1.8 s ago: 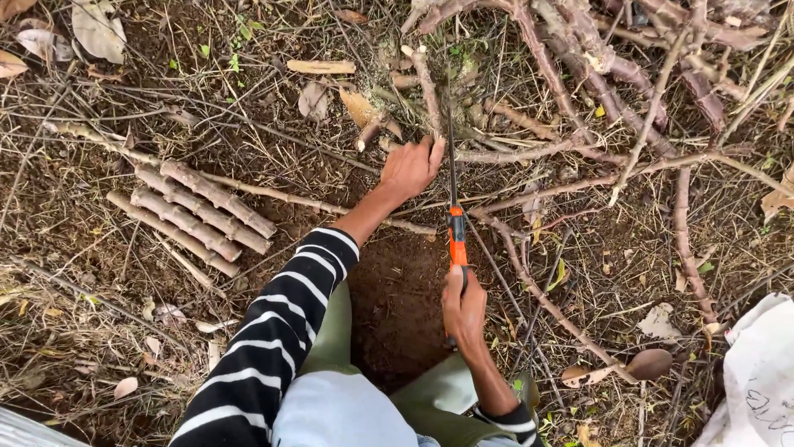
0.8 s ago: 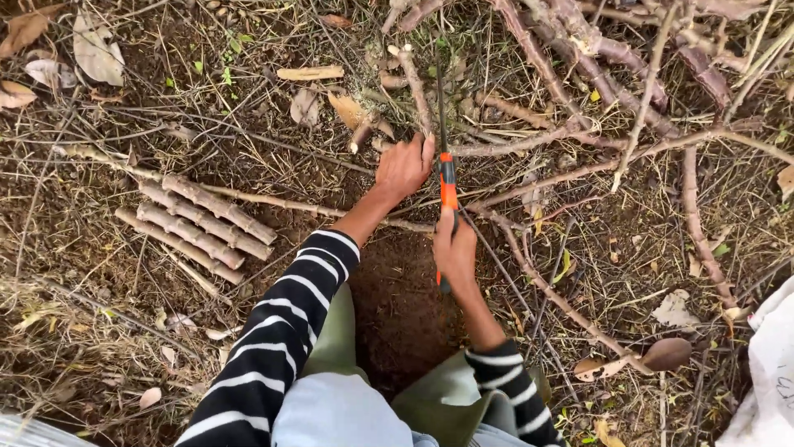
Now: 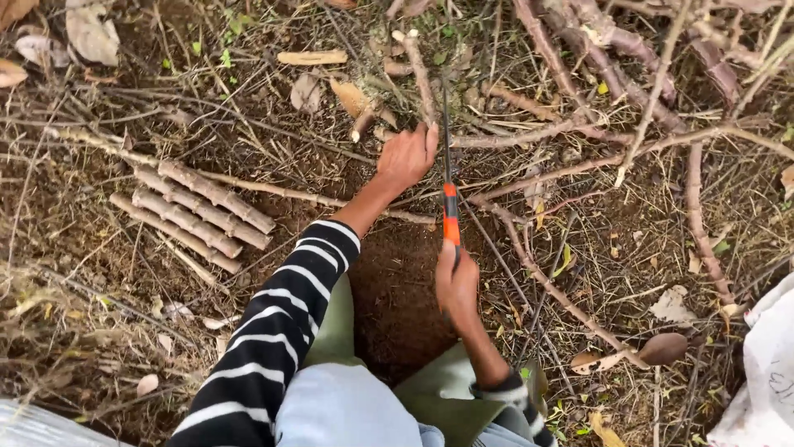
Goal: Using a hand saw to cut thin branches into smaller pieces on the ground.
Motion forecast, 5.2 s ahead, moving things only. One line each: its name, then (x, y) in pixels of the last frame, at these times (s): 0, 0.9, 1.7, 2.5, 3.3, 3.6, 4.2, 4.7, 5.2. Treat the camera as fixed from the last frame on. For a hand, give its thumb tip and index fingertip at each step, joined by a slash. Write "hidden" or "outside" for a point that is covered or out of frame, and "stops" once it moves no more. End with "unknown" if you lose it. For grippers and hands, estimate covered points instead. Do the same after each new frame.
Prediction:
hand saw with orange and black handle: (450, 201) (450, 185) (450, 228) (451, 237) (451, 194) (450, 158) (448, 207) (448, 236) (443, 229)
right hand: (448, 245)/(438, 269) (450, 228)/(443, 257) (444, 271)/(437, 297) (448, 278)/(441, 306) (447, 243)/(434, 266) (447, 196)/(437, 213) (446, 250)/(434, 264) (443, 278)/(439, 294) (436, 271)/(439, 289)

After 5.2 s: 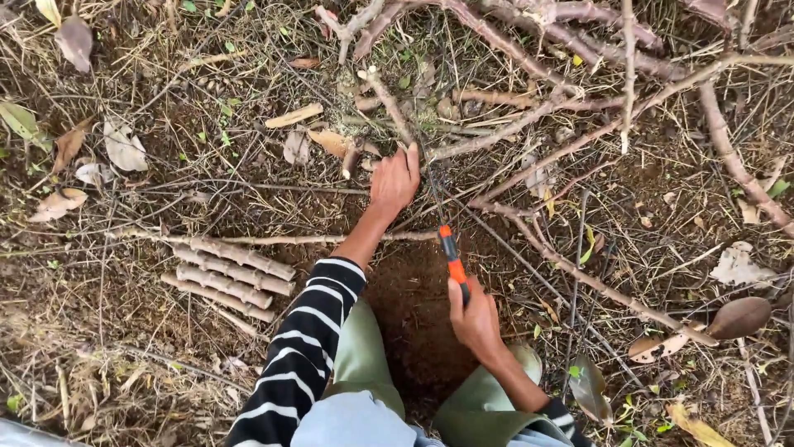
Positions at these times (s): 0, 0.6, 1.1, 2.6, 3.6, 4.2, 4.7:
hand saw with orange and black handle: (447, 241) (429, 174) (436, 186) (452, 243) (432, 180) (438, 198) (444, 231)
right hand: (449, 284)/(457, 301) (433, 213)/(432, 233) (440, 228)/(439, 254) (459, 284)/(461, 306) (438, 218)/(435, 242) (444, 241)/(442, 265) (446, 274)/(447, 295)

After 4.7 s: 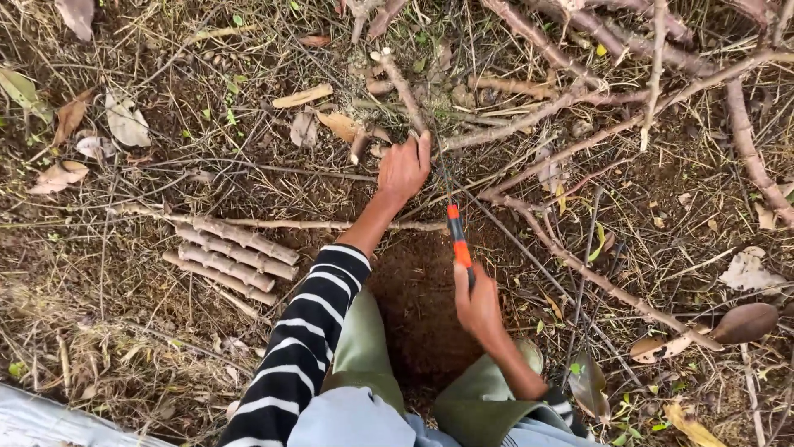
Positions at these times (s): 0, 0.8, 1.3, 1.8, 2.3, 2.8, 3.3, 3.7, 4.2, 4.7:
hand saw with orange and black handle: (454, 221) (443, 168) (454, 190) (466, 228) (472, 234) (459, 208) (446, 167) (453, 194) (445, 161) (445, 168)
right hand: (454, 266)/(453, 286) (441, 204)/(453, 200) (451, 225)/(460, 222) (463, 263)/(467, 260) (467, 268)/(474, 268) (457, 243)/(464, 243) (444, 201)/(455, 200) (445, 228)/(459, 226) (439, 197)/(450, 196) (443, 206)/(453, 201)

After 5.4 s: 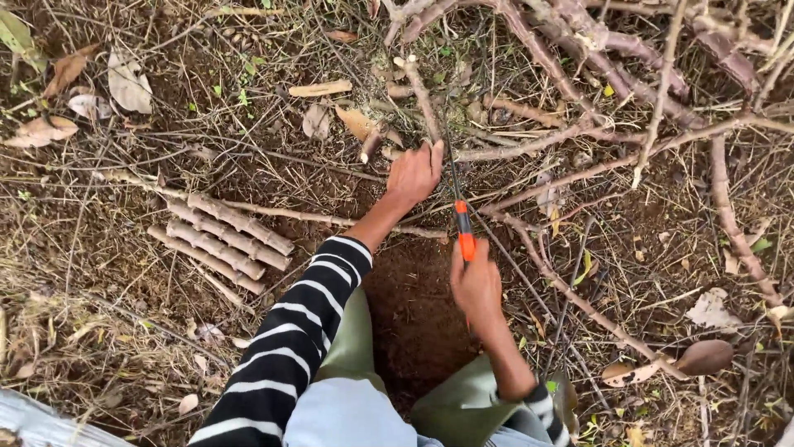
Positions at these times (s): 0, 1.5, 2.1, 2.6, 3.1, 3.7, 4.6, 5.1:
hand saw with orange and black handle: (463, 217) (462, 209) (458, 187) (460, 210) (453, 176) (460, 180) (468, 219) (473, 242)
left hand: (439, 145)/(433, 165) (430, 140)/(432, 165) (428, 142)/(430, 164) (426, 139)/(428, 162) (429, 147)/(425, 165) (446, 165)/(429, 170) (446, 155)/(430, 175) (446, 153)/(434, 178)
right hand: (455, 250)/(463, 251) (454, 246)/(465, 245) (453, 223)/(460, 220) (454, 249)/(462, 244) (449, 208)/(455, 208) (455, 216)/(461, 215) (459, 256)/(469, 257) (463, 278)/(470, 280)

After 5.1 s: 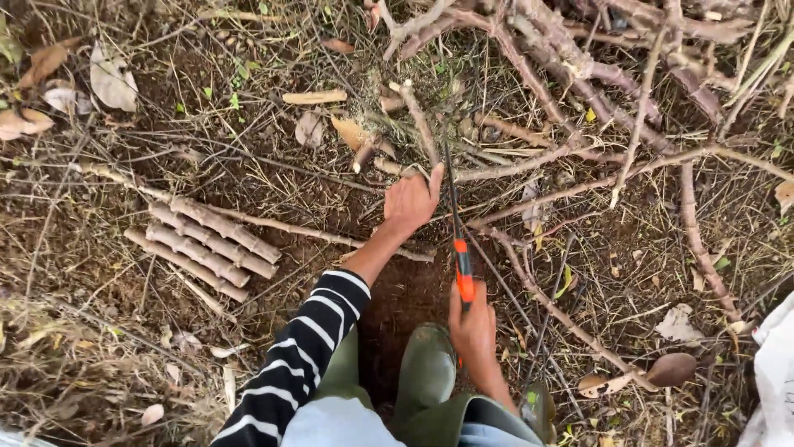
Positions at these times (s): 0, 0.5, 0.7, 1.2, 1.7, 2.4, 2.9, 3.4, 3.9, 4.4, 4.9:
hand saw with orange and black handle: (462, 255) (465, 268) (454, 192) (451, 185) (451, 205) (464, 254) (454, 229) (449, 203) (447, 192) (445, 210) (450, 243)
left hand: (439, 167)/(425, 190) (440, 161)/(416, 173) (437, 162)/(420, 180) (437, 159)/(422, 184) (435, 164)/(420, 186) (441, 162)/(430, 192) (441, 167)/(425, 197) stops
right hand: (452, 290)/(458, 292) (458, 301)/(467, 301) (447, 222)/(451, 229) (444, 213)/(450, 223) (444, 236)/(452, 237) (460, 287)/(465, 289) (447, 263)/(462, 262) (442, 237)/(449, 240) (442, 225)/(448, 226) (440, 245)/(450, 246) (444, 276)/(454, 274)

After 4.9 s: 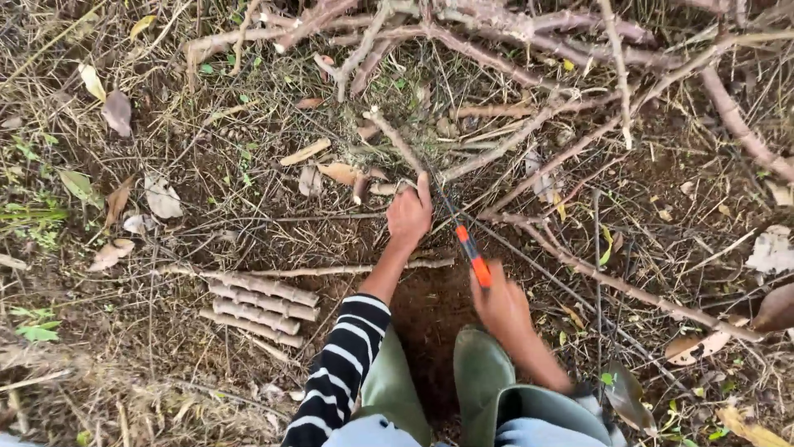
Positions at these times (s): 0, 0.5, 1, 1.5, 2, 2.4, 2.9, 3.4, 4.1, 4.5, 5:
hand saw with orange and black handle: (466, 242) (482, 275) (490, 284) (493, 289) (484, 272) (490, 277) (486, 275) (480, 265) (458, 224) (448, 205) (454, 216)
right hand: (469, 277)/(480, 271) (487, 314)/(498, 306) (495, 322)/(511, 317) (497, 324)/(511, 320) (488, 307)/(504, 301) (495, 313)/(508, 310) (487, 310)/(501, 311) (479, 300)/(493, 301) (460, 259)/(473, 257) (450, 238)/(462, 240) (459, 249)/(469, 247)

